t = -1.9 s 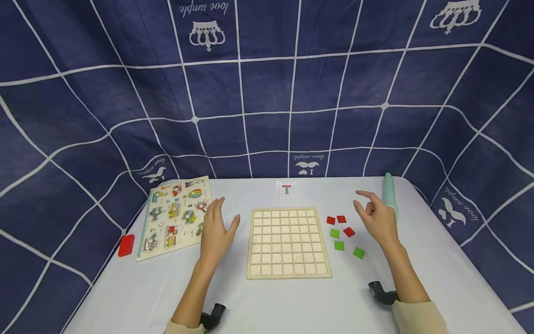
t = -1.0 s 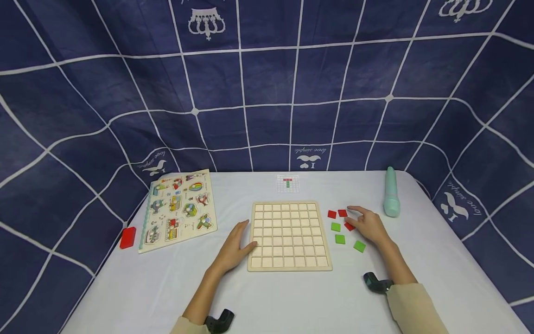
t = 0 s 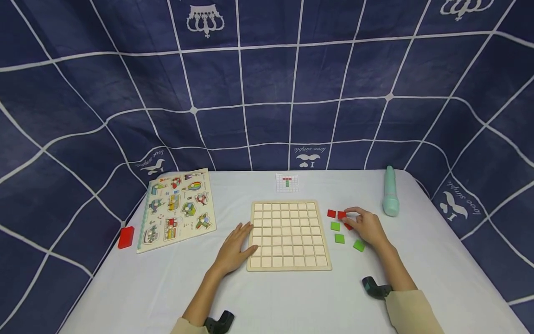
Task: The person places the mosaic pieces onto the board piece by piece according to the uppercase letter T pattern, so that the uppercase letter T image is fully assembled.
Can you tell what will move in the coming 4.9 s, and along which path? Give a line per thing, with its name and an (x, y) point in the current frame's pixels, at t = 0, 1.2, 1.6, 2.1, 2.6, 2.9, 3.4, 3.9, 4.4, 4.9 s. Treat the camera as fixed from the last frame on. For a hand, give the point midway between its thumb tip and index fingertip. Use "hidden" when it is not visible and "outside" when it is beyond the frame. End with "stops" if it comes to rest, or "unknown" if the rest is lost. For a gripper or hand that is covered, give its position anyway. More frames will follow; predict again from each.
red square mosaic tile: (341, 215) (296, 213) stops
red square mosaic tile: (331, 213) (331, 213) (331, 213) (331, 213) (331, 213) (331, 213) (331, 213) (328, 212) (295, 221) (286, 214)
right hand: (343, 218) (296, 216) (293, 215) (298, 214) (329, 213) (333, 213) (333, 217) (328, 215) (294, 222) (284, 215)

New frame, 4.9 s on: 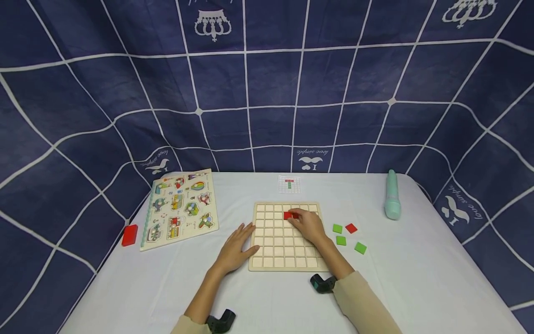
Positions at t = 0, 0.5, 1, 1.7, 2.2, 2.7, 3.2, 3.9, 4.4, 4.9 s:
red square mosaic tile: (351, 228) (351, 228) (351, 228) (351, 228) (350, 227) (352, 226) (350, 225) (294, 224) (282, 216) (278, 214)
right hand: (286, 216) (286, 215) (293, 219) (346, 226) (353, 228) (354, 231) (352, 228) (294, 225) (280, 216) (276, 215)

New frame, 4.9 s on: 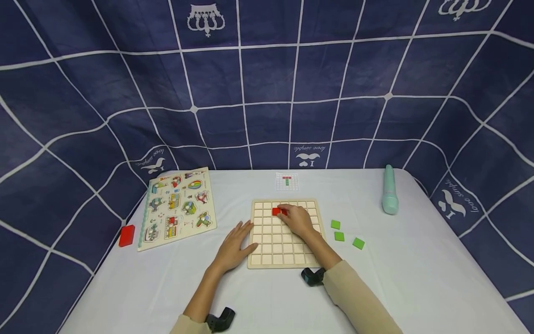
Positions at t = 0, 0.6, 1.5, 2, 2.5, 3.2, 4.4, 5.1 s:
green square mosaic tile: (335, 225) (335, 225) (335, 225) (335, 224) (335, 224) (313, 224) (286, 219) (286, 220)
right hand: (274, 212) (275, 213) (323, 221) (337, 225) (337, 227) (314, 226) (284, 220) (323, 233)

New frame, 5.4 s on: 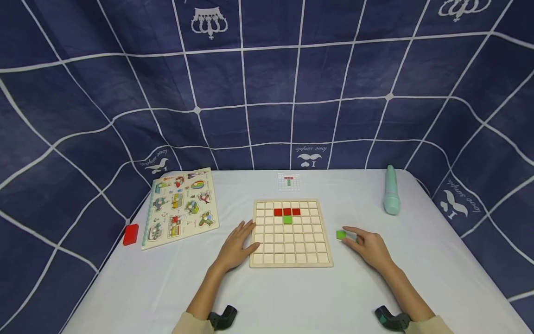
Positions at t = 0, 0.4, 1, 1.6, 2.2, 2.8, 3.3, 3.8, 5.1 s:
green square mosaic tile: (340, 235) (341, 234) (341, 233) (300, 232) (288, 227) stops
right hand: (343, 237) (343, 238) (343, 237) (300, 235) (287, 230) (287, 230) (295, 233) (346, 243) (362, 246)

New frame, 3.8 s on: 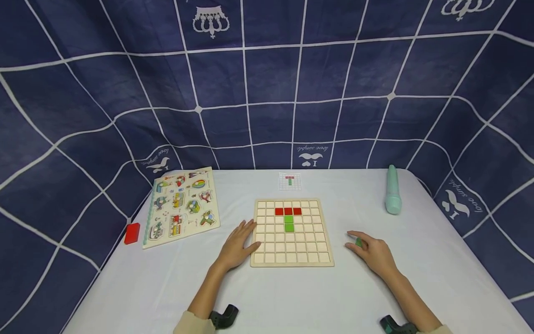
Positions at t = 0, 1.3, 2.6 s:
green square mosaic tile: (359, 242) (362, 241) (291, 234)
right hand: (347, 242) (363, 246) (286, 237)

